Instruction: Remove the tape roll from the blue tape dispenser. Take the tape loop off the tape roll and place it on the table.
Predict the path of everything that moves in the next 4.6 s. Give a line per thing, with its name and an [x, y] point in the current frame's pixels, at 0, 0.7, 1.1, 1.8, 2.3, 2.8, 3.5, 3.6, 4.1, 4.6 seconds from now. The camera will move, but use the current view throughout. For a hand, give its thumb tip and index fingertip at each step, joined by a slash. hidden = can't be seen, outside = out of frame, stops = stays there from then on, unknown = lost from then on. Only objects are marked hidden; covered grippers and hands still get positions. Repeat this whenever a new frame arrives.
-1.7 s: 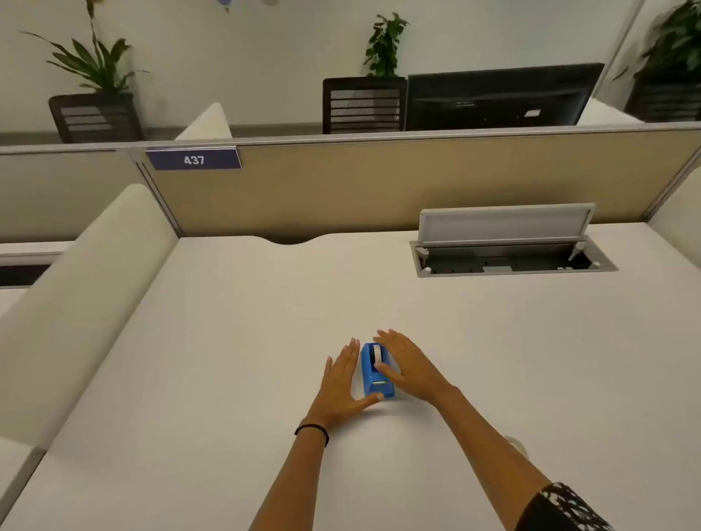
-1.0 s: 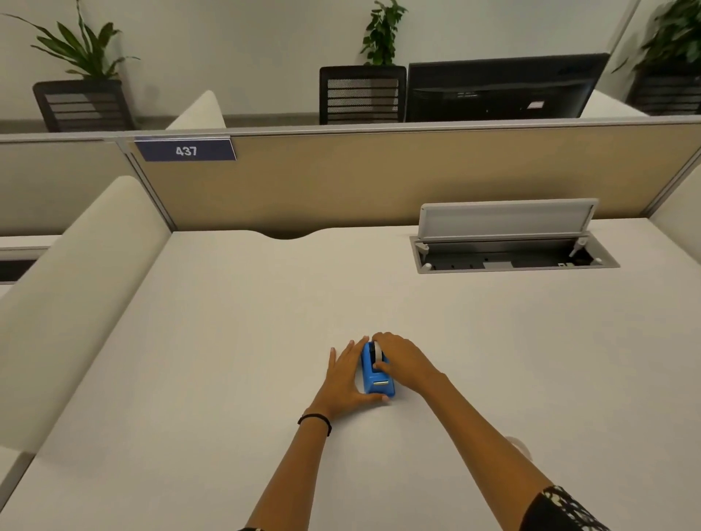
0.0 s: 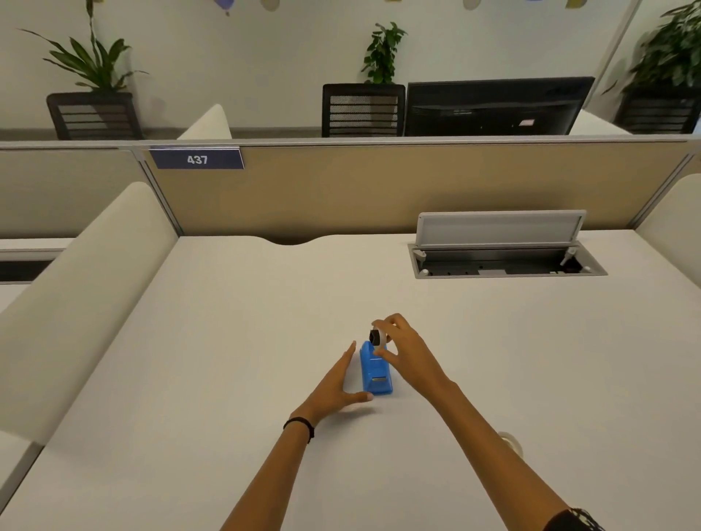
thin used white tape roll: [382, 338] [404, 394] [410, 410] [394, 413] [387, 423] [390, 424] [412, 424] [424, 418] [456, 366] [455, 339]
black plastic tape core: [375, 337] [402, 394] [408, 408] [390, 412] [384, 421] [385, 423] [390, 422] [389, 426] stops
left hand: [377, 391]/[354, 344] [393, 386]/[395, 371] [396, 399]/[401, 387] [381, 401]/[392, 395] [376, 411]/[383, 403] [373, 411]/[379, 403] [394, 423]/[393, 416] [394, 427]/[394, 420] [398, 437]/[395, 425] [395, 435]/[394, 425]
right hand: [373, 347]/[371, 323] [398, 403]/[400, 376] [408, 414]/[407, 395] [398, 410]/[397, 399] [392, 417]/[392, 408] [381, 429]/[383, 408] [401, 429]/[399, 410] [416, 423]/[415, 409] [452, 372]/[454, 367] [469, 352]/[465, 338]

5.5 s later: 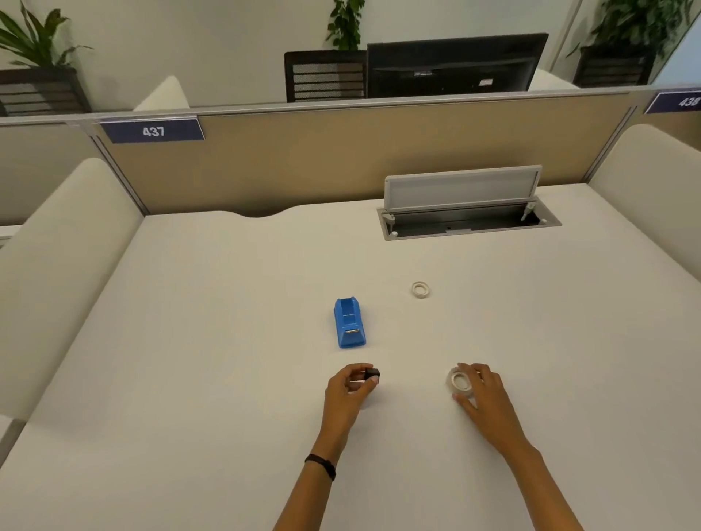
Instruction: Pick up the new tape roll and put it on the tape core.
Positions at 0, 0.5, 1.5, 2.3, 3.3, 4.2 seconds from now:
black plastic tape core: [371, 374] [377, 370] [393, 367] stops
full clear tape roll: [461, 382] [415, 364] [402, 362] [398, 363] stops
left hand: [376, 377]/[376, 367] [379, 371]/[378, 360] [392, 364]/[392, 348] stops
right hand: [455, 394]/[458, 366] [412, 370]/[412, 349] [397, 371]/[402, 342] [397, 373]/[391, 352] [392, 371]/[389, 352] [391, 374]/[393, 343]

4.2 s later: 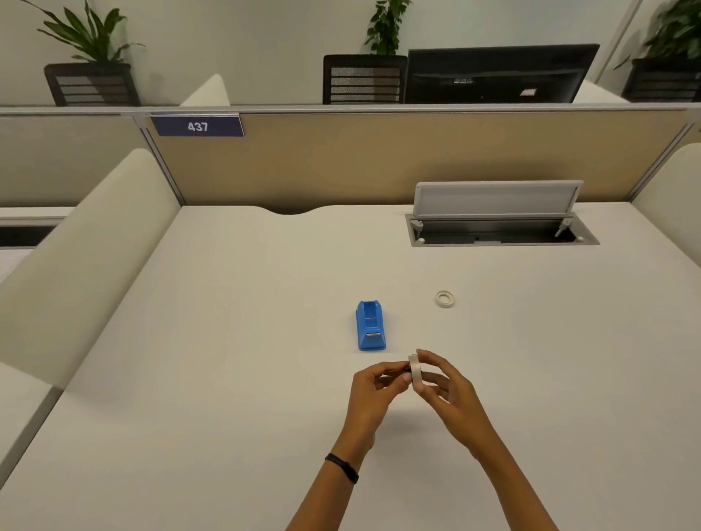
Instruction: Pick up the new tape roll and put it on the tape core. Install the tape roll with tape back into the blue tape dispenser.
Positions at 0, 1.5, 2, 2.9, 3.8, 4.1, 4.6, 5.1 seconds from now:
full clear tape roll: [415, 371] [381, 302] [367, 308] stops
left hand: [409, 370]/[409, 357] [377, 337]/[359, 302] [383, 339]/[371, 296] [381, 339]/[364, 298] stops
right hand: [411, 381]/[415, 350] [373, 313]/[379, 293] [366, 315]/[364, 297] [368, 315]/[367, 298] [370, 305]/[369, 306] [369, 304]/[369, 306] [369, 301]/[372, 306] [367, 295]/[372, 307]

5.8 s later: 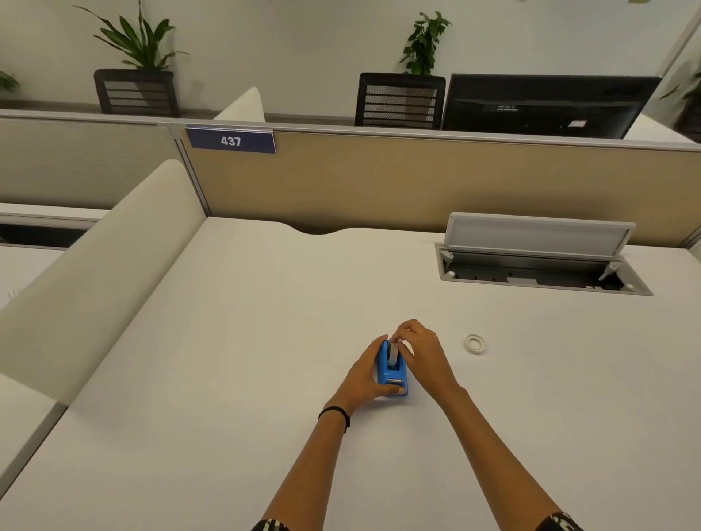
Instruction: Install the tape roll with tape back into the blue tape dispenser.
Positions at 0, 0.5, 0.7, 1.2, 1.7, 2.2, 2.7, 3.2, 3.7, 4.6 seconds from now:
black plastic tape core: hidden hidden hidden hidden hidden hidden hidden hidden [393, 331] [394, 360]
full clear tape roll: [393, 354] [392, 351] [393, 352] [393, 352] [393, 352] [392, 353] [394, 351] [392, 351] [386, 330] [395, 359]
left hand: [405, 388]/[386, 340] [405, 387]/[388, 337] [405, 387]/[386, 338] [404, 387]/[388, 337] [406, 387]/[389, 339] [404, 389]/[388, 339] [402, 389]/[388, 338] [403, 390]/[390, 340] [404, 388]/[393, 344] [391, 362]/[389, 350]
right hand: [399, 340]/[394, 343] [395, 334]/[390, 335] [400, 334]/[394, 330] [390, 363]/[389, 337] [389, 364]/[388, 339] [388, 363]/[387, 343] [390, 361]/[388, 341] [388, 363]/[390, 341] [381, 345]/[386, 329] [389, 375]/[386, 353]

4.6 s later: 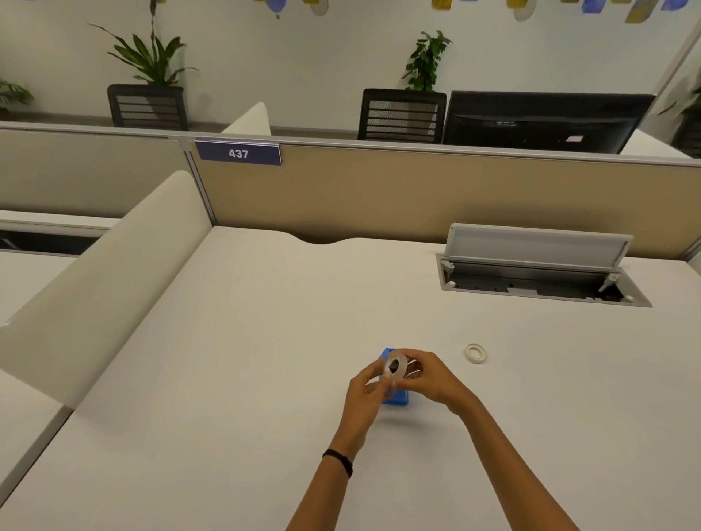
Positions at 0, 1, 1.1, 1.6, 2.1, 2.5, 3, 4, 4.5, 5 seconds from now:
left hand: [391, 369]/[390, 357] [385, 362]/[387, 351] [386, 361]/[390, 348] [398, 367]/[393, 347] [403, 374]/[396, 354] [406, 381]/[395, 356] [399, 377]/[396, 354] [407, 393]/[399, 346] [406, 394]/[396, 345] [406, 395]/[389, 346]
right hand: [389, 382]/[386, 360] [396, 368]/[390, 360] [398, 367]/[389, 359] [398, 362]/[393, 353] [398, 369]/[395, 360] [407, 367]/[393, 363] [390, 370]/[391, 363] [382, 368]/[392, 350] [383, 370]/[391, 347] [397, 349]/[397, 350]

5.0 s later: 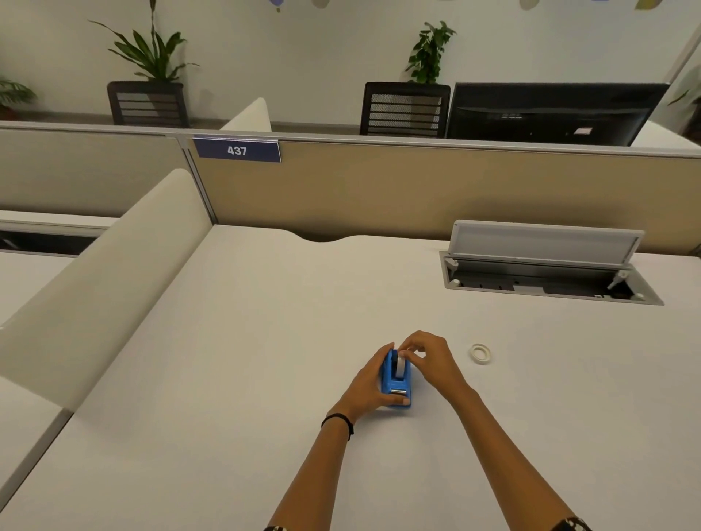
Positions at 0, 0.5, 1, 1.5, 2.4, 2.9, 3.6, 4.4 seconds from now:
right hand: [399, 351]/[399, 352] [400, 351]/[400, 351] [403, 347]/[402, 353] [398, 353]/[402, 355] [402, 373]/[406, 361] [399, 427]/[402, 396] [395, 416]/[396, 395] [402, 401]/[403, 403]

